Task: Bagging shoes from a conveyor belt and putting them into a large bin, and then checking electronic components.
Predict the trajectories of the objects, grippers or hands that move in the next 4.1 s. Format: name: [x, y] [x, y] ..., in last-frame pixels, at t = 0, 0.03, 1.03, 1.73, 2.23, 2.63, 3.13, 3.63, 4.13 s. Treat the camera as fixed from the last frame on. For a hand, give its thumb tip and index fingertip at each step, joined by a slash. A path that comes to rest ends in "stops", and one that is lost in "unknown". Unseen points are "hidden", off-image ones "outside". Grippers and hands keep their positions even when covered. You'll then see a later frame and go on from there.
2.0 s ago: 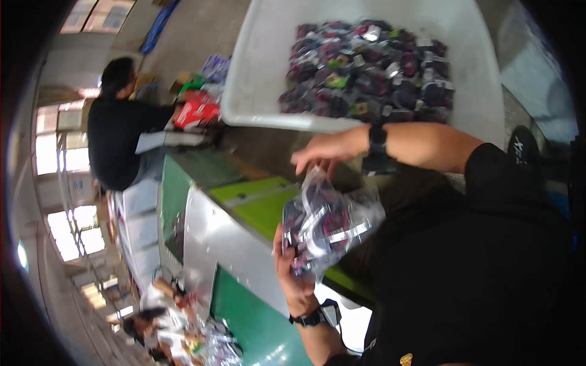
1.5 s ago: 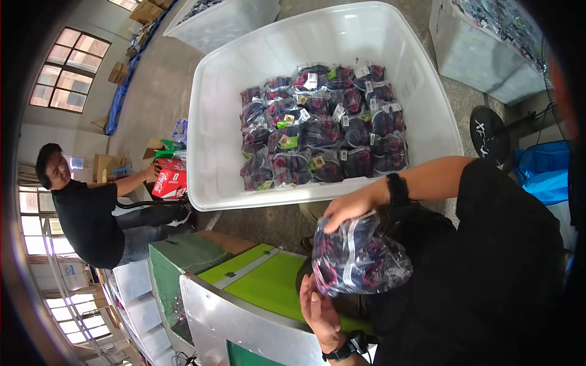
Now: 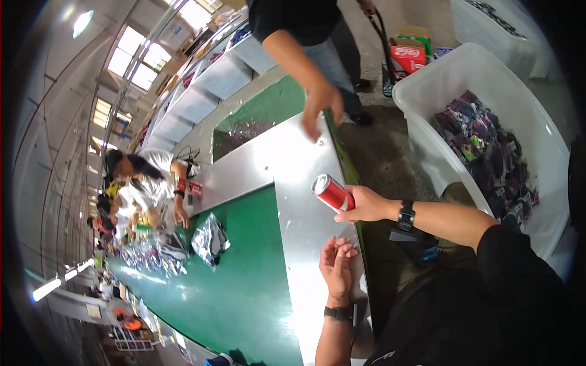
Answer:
red soda can: [333, 193] [333, 200] outside outside hidden hidden hidden hidden hidden
bagged pair of navy and pink shoes: [210, 240] [210, 240] [210, 240] [210, 240] [210, 240] [225, 237] [243, 244] [275, 228] [273, 230]
left hand: [341, 250]/[333, 237] [341, 251]/[330, 238] outside outside [215, 301]/[205, 298] [225, 251]/[219, 261] [256, 262]/[236, 263] [267, 238]/[257, 243] [260, 245]/[268, 241]
right hand: [337, 218]/[340, 200] [341, 226]/[343, 207] [350, 317]/[312, 314] [360, 296]/[329, 292] [394, 234]/[374, 213] [440, 229]/[435, 205] [416, 238]/[409, 219] [419, 252]/[408, 231] [442, 242]/[435, 218]

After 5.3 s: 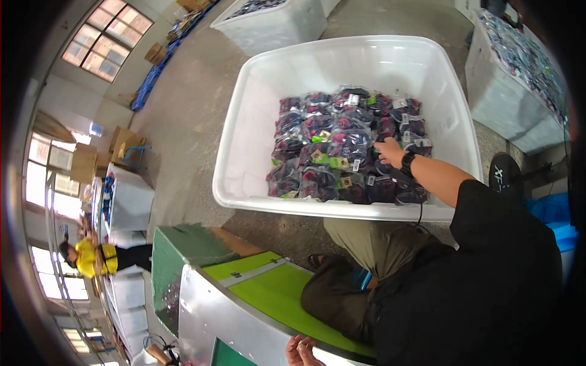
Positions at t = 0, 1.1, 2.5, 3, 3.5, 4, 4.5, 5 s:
bagged pair of navy and pink shoes: outside outside outside [224, 365] [219, 360] [227, 360] [240, 362] [239, 359]
left hand: [302, 345]/[296, 338] [275, 357]/[275, 351] outside outside outside [234, 365]/[234, 363] [267, 364]/outside [232, 360]/outside
right hand: [374, 144]/[380, 143] [338, 183]/[324, 170] [337, 171]/[317, 163] [331, 177]/[312, 166] [330, 177]/[313, 164] [328, 183]/[310, 169] [325, 184]/[309, 169] [285, 339]/[271, 336]

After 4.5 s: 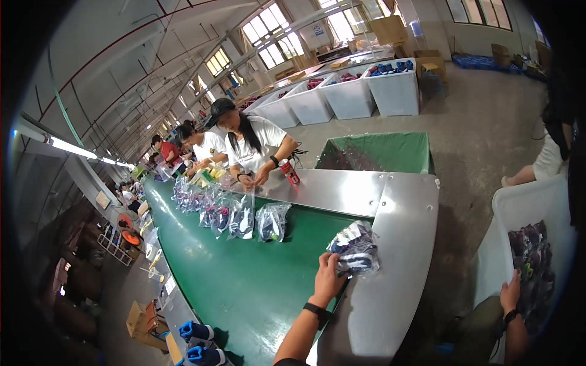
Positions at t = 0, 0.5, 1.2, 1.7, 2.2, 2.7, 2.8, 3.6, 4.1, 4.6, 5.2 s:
bagged pair of navy and pink shoes: [353, 248] [352, 245] [398, 239] [479, 323] [525, 302] hidden hidden hidden hidden hidden hidden
bagged pair of navy and pink shoes: [272, 221] [272, 221] [272, 221] [272, 221] [272, 221] [272, 221] [272, 221] [297, 228] [329, 260] [337, 268] [447, 330]
left hand: [346, 274]/[338, 257] [352, 238]/[319, 251] [381, 252]/[371, 228] [440, 320]/[443, 296] [408, 309]/[407, 288] [397, 297]/[398, 287] [384, 288]/[385, 279] [286, 237]/[276, 243] [317, 262]/[310, 250] [321, 268]/[318, 261] [425, 324]/[431, 302]
right hand: [506, 286]/[517, 269] [422, 296]/[415, 280] [488, 272]/[484, 265] [487, 313]/[483, 307] [518, 317]/[508, 323] [525, 312]/[521, 313] [523, 306]/[520, 306] [516, 312]/[519, 305] [505, 300]/[507, 291] [508, 305]/[511, 295] [476, 305]/[468, 296]

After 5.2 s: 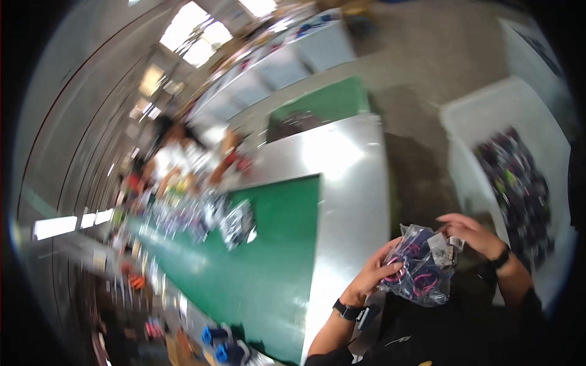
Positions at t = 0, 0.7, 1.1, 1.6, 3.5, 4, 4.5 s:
bagged pair of navy and pink shoes: [421, 265] [515, 250] [559, 198] hidden hidden hidden hidden
bagged pair of navy and pink shoes: [238, 224] [238, 224] [238, 224] [238, 224] [290, 225] [303, 226] [306, 239]
left hand: [401, 264]/[403, 239] [432, 250]/[436, 241] [414, 250]/[416, 241] [378, 249]/[379, 243] [292, 247]/[275, 245] [307, 227]/[284, 236] [301, 255]/[288, 244]
right hand: [451, 230]/[441, 222] [493, 256]/[489, 241] [564, 215]/[567, 215] [492, 217]/[493, 204] [502, 221]/[506, 199] [405, 233]/[391, 201] [362, 270]/[337, 233]

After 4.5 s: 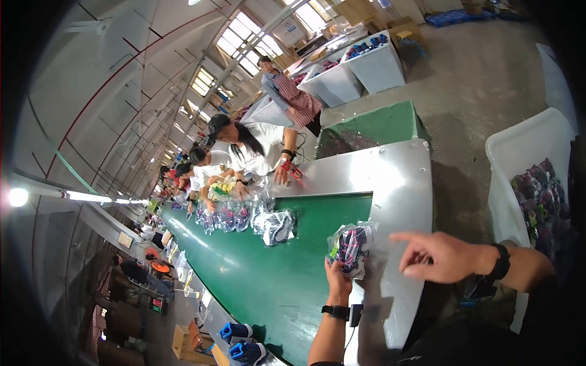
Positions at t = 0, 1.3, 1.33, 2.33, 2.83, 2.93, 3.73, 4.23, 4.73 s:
bagged pair of navy and pink shoes: [352, 248] hidden hidden [551, 221] hidden hidden hidden hidden hidden
left hand: [343, 262]/[332, 251] [410, 249]/[413, 247] [410, 248]/[414, 247] [414, 264]/[415, 261] [426, 283]/[428, 283] [435, 276]/[438, 277] [438, 249]/[443, 253] [500, 183]/[498, 187] [509, 151]/[508, 155]

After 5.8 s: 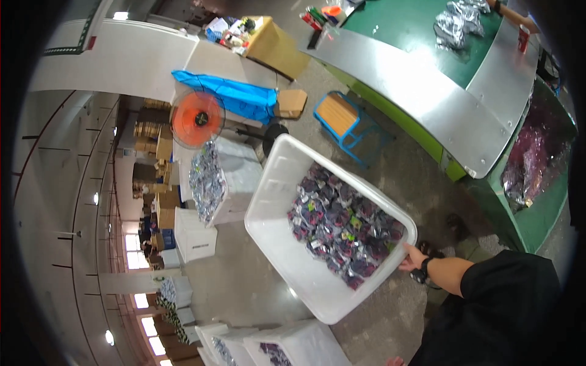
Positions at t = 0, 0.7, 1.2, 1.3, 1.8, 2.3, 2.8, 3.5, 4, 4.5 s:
large white plastic bin: [330, 227] [360, 219] [362, 184] stops
left hand: [391, 355]/[391, 353] [408, 356]/[406, 352] [373, 363]/[374, 360] [366, 365]/[368, 362] [310, 343]/[313, 340] [255, 323]/[257, 320] [237, 278]/[237, 274] [240, 213]/[243, 213] [258, 131]/[259, 131] [280, 71]/[286, 70]
right hand: [403, 244]/[398, 250] [432, 195]/[436, 195] [441, 269]/[443, 264] [406, 292]/[411, 283] [292, 305]/[296, 302] [201, 300]/[203, 297] [226, 254]/[230, 249] [253, 199]/[261, 195] [270, 195]/[279, 197] [287, 170]/[295, 174]

